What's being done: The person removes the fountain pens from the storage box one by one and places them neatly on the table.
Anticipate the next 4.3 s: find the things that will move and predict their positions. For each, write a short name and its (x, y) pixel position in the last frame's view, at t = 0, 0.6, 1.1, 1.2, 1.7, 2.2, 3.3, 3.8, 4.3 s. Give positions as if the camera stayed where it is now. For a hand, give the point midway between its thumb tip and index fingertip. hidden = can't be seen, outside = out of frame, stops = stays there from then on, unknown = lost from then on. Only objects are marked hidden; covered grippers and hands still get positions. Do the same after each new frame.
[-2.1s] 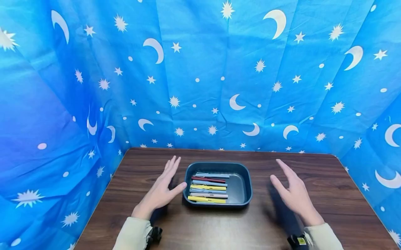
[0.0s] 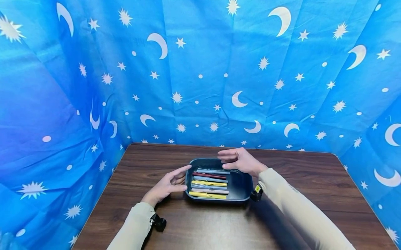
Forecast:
right hand: (211, 158) (210, 166) (211, 168) (212, 168) (212, 170) stops

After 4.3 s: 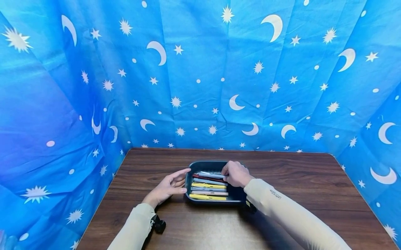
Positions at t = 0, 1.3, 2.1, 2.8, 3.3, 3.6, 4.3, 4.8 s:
light blue fountain pen: (215, 175) (223, 167) (245, 163) (262, 163) (268, 167) (269, 171) stops
right hand: (213, 175) (221, 167) (242, 163) (259, 163) (265, 168) (265, 171) stops

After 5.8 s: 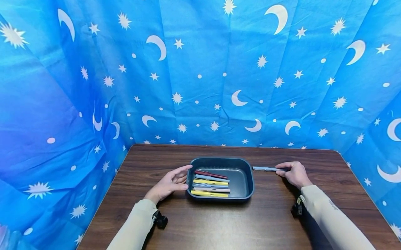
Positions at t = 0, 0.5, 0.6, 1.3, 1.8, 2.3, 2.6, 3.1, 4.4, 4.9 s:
right hand: (266, 168) (266, 168) (266, 168) (269, 160) (252, 150) (233, 148) (223, 149) (214, 153) (211, 166) (210, 171)

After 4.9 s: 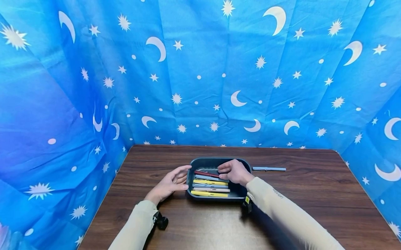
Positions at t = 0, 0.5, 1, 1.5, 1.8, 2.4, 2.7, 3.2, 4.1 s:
dark red fountain pen: (211, 175) (212, 174) (212, 174) (213, 174) (215, 174) (215, 171) (214, 171) (218, 167) (246, 161)
right hand: (210, 171) (210, 172) (210, 173) (211, 173) (211, 174) (211, 172) (211, 170) (215, 167) (240, 161)

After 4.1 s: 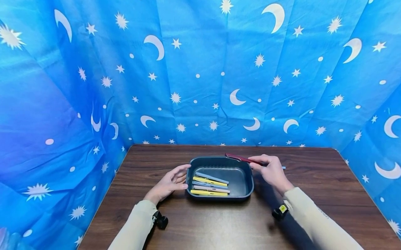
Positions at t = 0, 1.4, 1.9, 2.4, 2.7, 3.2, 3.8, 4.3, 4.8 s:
dark red fountain pen: (245, 160) (271, 170) (271, 174) stops
right hand: (239, 160) (269, 170) (267, 173) stops

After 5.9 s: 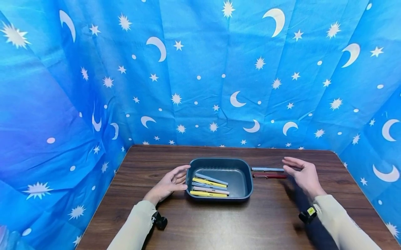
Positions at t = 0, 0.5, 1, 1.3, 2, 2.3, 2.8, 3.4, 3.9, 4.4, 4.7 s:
right hand: (273, 161) (261, 154) (244, 156) (233, 158) (213, 162) (211, 167) (209, 174) (208, 177) (209, 176) (209, 174) (209, 172)

